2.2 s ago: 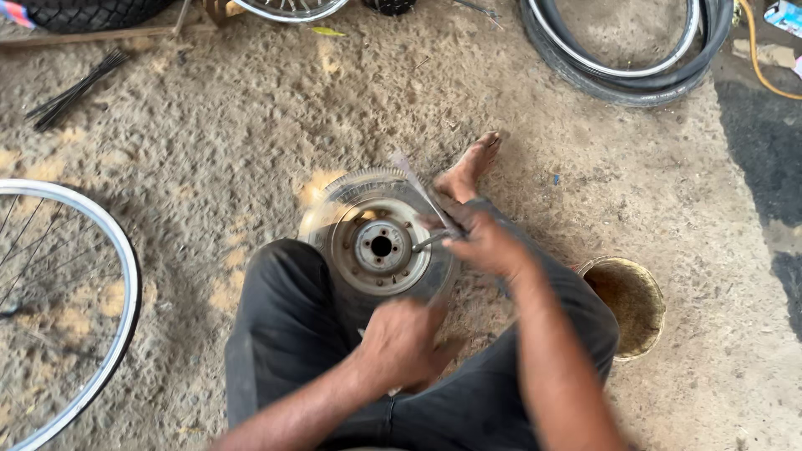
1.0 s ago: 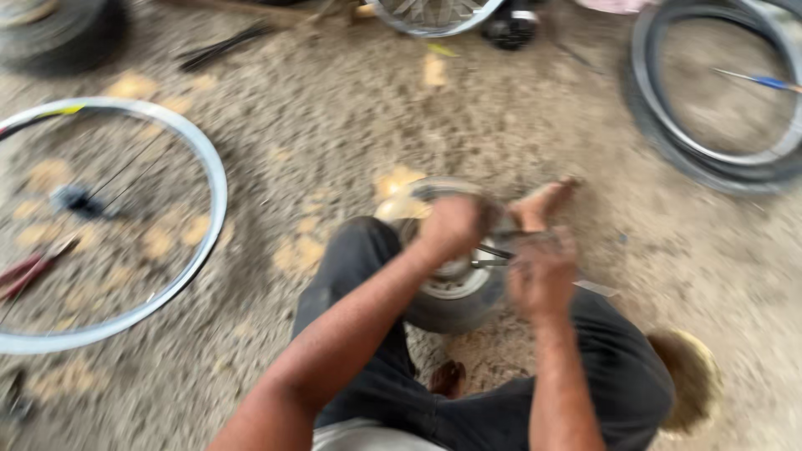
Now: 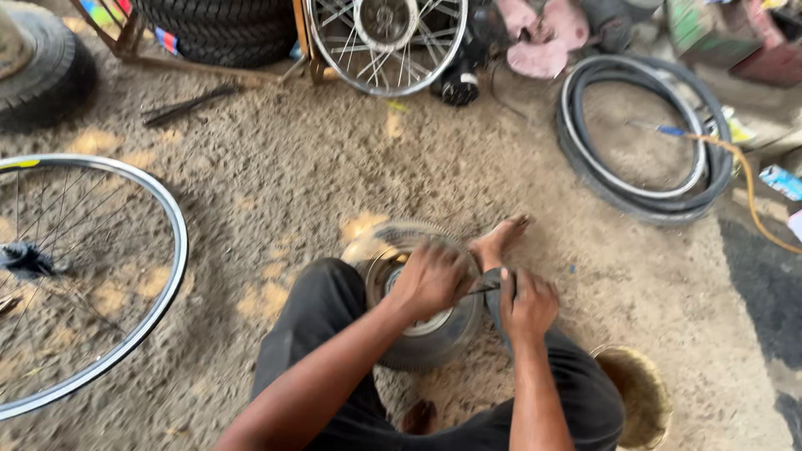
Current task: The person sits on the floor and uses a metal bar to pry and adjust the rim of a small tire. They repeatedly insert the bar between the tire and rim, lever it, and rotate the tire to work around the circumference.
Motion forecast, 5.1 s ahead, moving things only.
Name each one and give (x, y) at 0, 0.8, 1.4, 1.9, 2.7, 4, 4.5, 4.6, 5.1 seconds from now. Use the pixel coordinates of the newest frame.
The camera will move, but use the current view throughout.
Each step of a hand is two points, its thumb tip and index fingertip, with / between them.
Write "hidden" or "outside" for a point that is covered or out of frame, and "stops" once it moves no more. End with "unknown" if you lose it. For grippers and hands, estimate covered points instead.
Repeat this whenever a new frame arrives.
metal T-handle socket wrench: (489, 287) (474, 286) (489, 297) (497, 287) (487, 274) (485, 281) (484, 270) (476, 281) (496, 274)
left hand: (467, 283)/(459, 277) (485, 246)/(462, 252) (467, 336)/(474, 294) (494, 271)/(479, 260) (499, 232)/(474, 236) (469, 345)/(472, 275) (506, 244)/(498, 231) (492, 236)/(473, 237) (457, 341)/(454, 300)
right hand: (502, 268)/(508, 268) (483, 306)/(487, 291) (491, 278)/(523, 259) (496, 301)/(508, 282) (479, 307)/(492, 278) (496, 253)/(526, 232) (483, 296)/(488, 275) (484, 293)/(493, 282) (479, 267)/(524, 248)

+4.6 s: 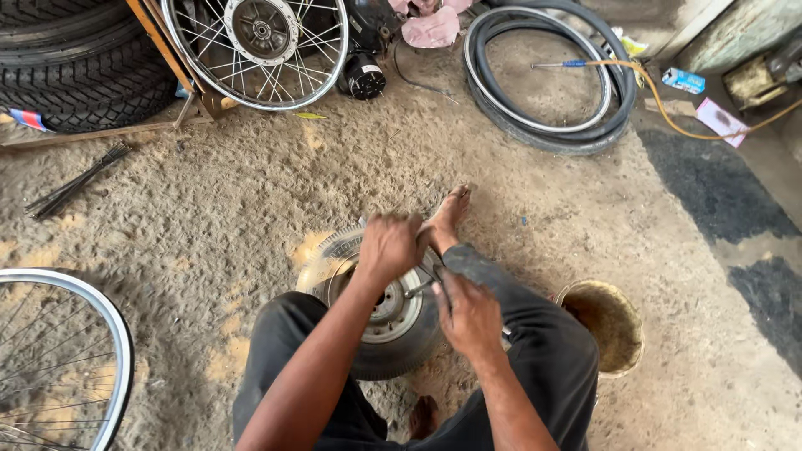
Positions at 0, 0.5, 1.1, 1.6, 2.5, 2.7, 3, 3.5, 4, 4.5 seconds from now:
metal T-handle socket wrench: (430, 274) (445, 261) (452, 272) (436, 267) (415, 291) (443, 290) (457, 315) (458, 320) (473, 334) (470, 333)
left hand: (430, 226)/(414, 232) (428, 339)/(414, 300) (447, 267)/(426, 265) (437, 276)/(433, 270) (444, 276)/(435, 289) (455, 293)/(442, 300) (454, 316)/(460, 304) (455, 315)/(456, 304) (466, 325)/(462, 322) (469, 331)/(463, 326)
right hand: (440, 283)/(446, 269) (427, 261)/(463, 228) (469, 256)/(471, 253) (420, 273)/(417, 247) (320, 358)/(344, 349) (433, 351)/(449, 351) (390, 297)/(406, 282) (410, 330)/(412, 331) (508, 351)/(516, 374) (429, 340)/(452, 296)

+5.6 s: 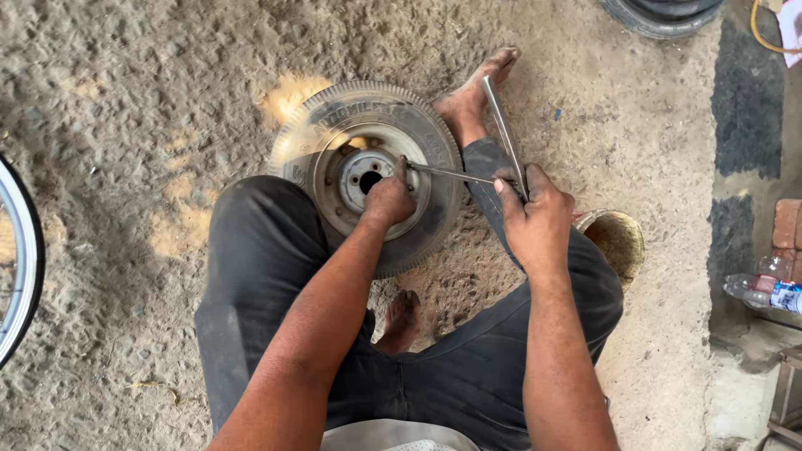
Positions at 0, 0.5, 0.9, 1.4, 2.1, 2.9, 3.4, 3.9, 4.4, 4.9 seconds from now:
metal T-handle socket wrench: (508, 178) (464, 171) (478, 135) (479, 130) (457, 128) (452, 177) (460, 160) (470, 154) (475, 174) (484, 174)
left hand: (406, 200)/(399, 159) (407, 203)/(388, 160) (482, 157)/(484, 139) (488, 112)/(440, 125) (477, 107)/(432, 123) (464, 174)/(426, 166) (406, 227)/(402, 212) (515, 184)/(487, 163) (437, 254)/(420, 237) (515, 171)/(500, 141)
right hand: (499, 186)/(505, 179) (463, 169)/(488, 147) (468, 148)/(477, 106) (511, 141)/(521, 133) (484, 148)/(504, 158) (477, 207)/(495, 202) (486, 135)/(501, 102) (455, 177)/(445, 141) (521, 72)/(534, 56) (466, 167)/(457, 121)

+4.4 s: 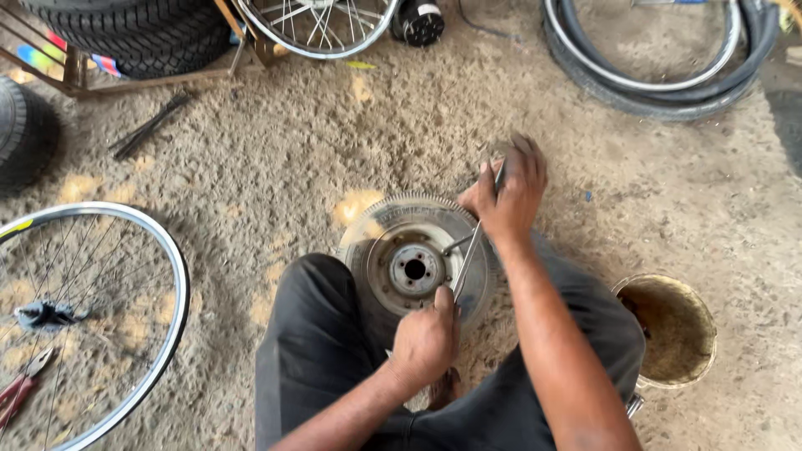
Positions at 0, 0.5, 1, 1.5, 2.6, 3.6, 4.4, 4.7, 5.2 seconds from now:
metal T-handle socket wrench: (474, 238) (473, 235) (461, 218) (437, 234) (453, 222) (451, 225) (469, 219) (451, 209) (460, 243)
left hand: (456, 311)/(441, 296) (474, 224)/(463, 205) (435, 283)/(427, 274) (432, 244)/(421, 212) (457, 276)/(435, 259) (458, 280)/(413, 198) (481, 295)/(469, 273) (443, 240)/(436, 190) (457, 254)/(461, 241)
right hand: (487, 160)/(498, 149) (472, 235)/(460, 201) (457, 192)/(483, 160) (471, 247)/(451, 228) (445, 232)/(452, 188) (445, 227)/(448, 193) (468, 230)/(461, 202) (469, 228)/(453, 218) (439, 249)/(461, 230)

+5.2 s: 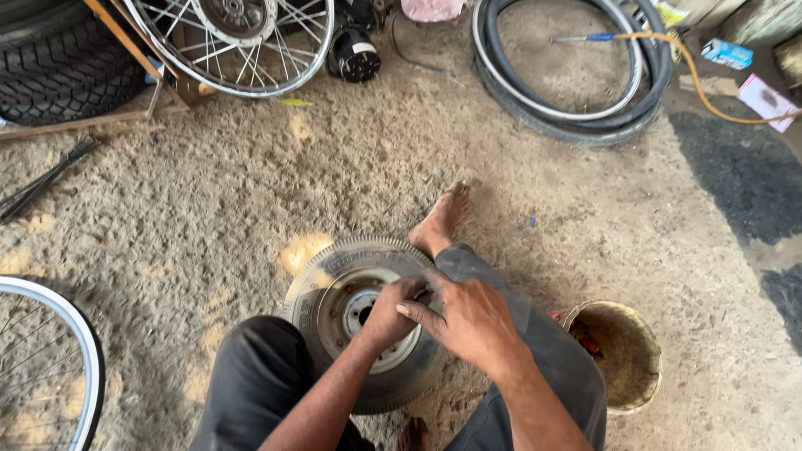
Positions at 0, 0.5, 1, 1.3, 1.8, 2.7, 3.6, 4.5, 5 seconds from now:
metal T-handle socket wrench: (426, 294) (420, 310) (432, 294) (437, 293) (421, 320) (435, 277) (395, 278) (387, 278) (359, 298)
left hand: (424, 303)/(427, 289) (432, 305)/(429, 298) (425, 301)/(432, 284) (428, 299)/(429, 290) (385, 317)/(387, 299) (396, 320)/(397, 307) (362, 273)/(360, 270) (362, 310)/(340, 302) (356, 325)/(336, 297)
right hand: (405, 308)/(426, 283) (449, 261)/(454, 260) (437, 317)/(469, 322) (427, 328)/(456, 318) (449, 337)/(444, 320) (420, 287)/(421, 279) (395, 291)/(402, 268) (412, 265)/(470, 228) (382, 314)/(364, 293)

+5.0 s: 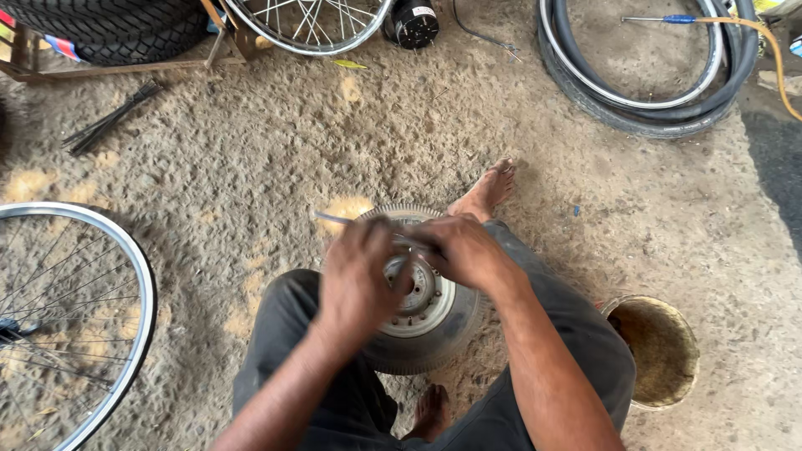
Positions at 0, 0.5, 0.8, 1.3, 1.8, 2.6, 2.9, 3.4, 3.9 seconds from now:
metal T-handle socket wrench: (407, 241) (424, 225) (418, 232) (427, 226) (439, 223) (407, 229) (443, 248) (427, 227) (413, 224)
left hand: (407, 262)/(392, 233) (439, 306)/(425, 287) (382, 257)/(376, 237) (428, 273)/(413, 261) (451, 286)/(427, 204) (423, 218)/(425, 221) (458, 253)/(454, 255) (446, 238)/(449, 237) (444, 245)/(445, 236)
right hand: (423, 261)/(407, 240) (432, 244)/(428, 207) (448, 232)/(435, 212) (422, 230)/(455, 182) (441, 223)/(435, 206) (371, 311)/(398, 302) (436, 211)/(455, 208) (442, 254)/(474, 272) (387, 278)/(402, 259)

